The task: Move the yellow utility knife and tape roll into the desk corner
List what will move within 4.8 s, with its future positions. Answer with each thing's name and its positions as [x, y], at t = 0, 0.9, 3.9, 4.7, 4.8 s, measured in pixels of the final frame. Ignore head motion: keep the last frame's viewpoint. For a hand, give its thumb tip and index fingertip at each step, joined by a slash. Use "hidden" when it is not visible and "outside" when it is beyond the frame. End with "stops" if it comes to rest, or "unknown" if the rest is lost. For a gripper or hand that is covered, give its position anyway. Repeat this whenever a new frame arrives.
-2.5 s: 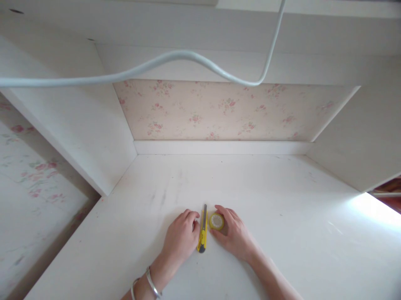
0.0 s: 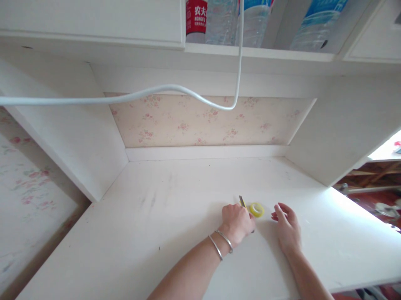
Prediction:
yellow utility knife: [245, 209] [249, 217] stops
left hand: [250, 214]/[243, 215] [177, 230]/[169, 253] unknown
right hand: [276, 206]/[277, 204] [270, 210]/[268, 210] [257, 220]/[258, 226] stops

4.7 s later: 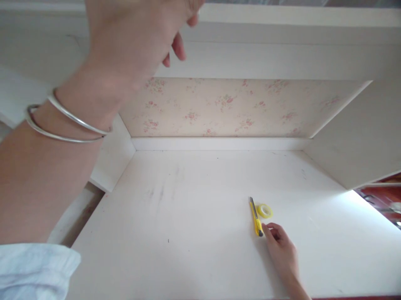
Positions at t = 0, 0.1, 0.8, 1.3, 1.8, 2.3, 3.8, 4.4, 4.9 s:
yellow utility knife: [256, 218] [256, 218] [256, 218] [256, 218] [256, 218] [256, 218] [244, 221] [185, 209] [146, 177]
right hand: [263, 226]/[264, 227] [263, 226]/[264, 227] [264, 226]/[265, 228] [262, 225]/[263, 228] [263, 228]/[264, 229] [263, 229]/[263, 229] [244, 224]/[247, 218] [211, 227]/[212, 216] [256, 210]/[259, 199]

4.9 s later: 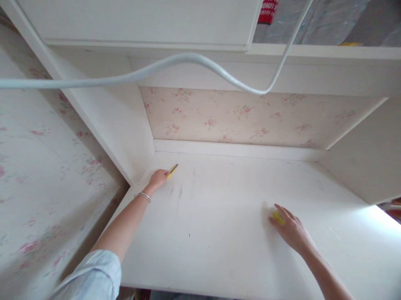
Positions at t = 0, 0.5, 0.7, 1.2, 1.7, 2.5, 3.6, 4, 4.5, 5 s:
yellow tape roll: [278, 219] [231, 206] [204, 214] [194, 193] [171, 177] stops
yellow tape roll: [278, 217] [231, 204] [204, 213] [194, 192] [184, 177] [173, 160] stops
left hand: [171, 174]/[169, 172] [189, 199]/[189, 185] [210, 222]/[210, 202] [196, 199]/[197, 186] [173, 175]/[171, 170] [170, 167]/[175, 161] [170, 173]/[172, 162] [173, 177]/[176, 168] [202, 225]/[203, 230] [215, 219]/[205, 228]
right hand: [273, 215]/[275, 205] [233, 207]/[234, 201] [209, 208]/[207, 203] [225, 212]/[221, 206] [246, 235]/[245, 232] [242, 233]/[240, 233] [241, 235]/[239, 235] [240, 235]/[237, 236] [232, 235]/[227, 236] [231, 236]/[227, 229]

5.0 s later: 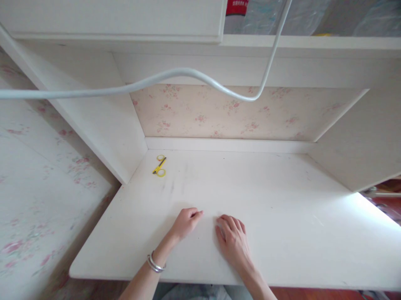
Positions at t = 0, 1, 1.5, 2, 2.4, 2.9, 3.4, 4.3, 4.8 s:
left hand: [204, 211]/[194, 221] [204, 215]/[197, 227] stops

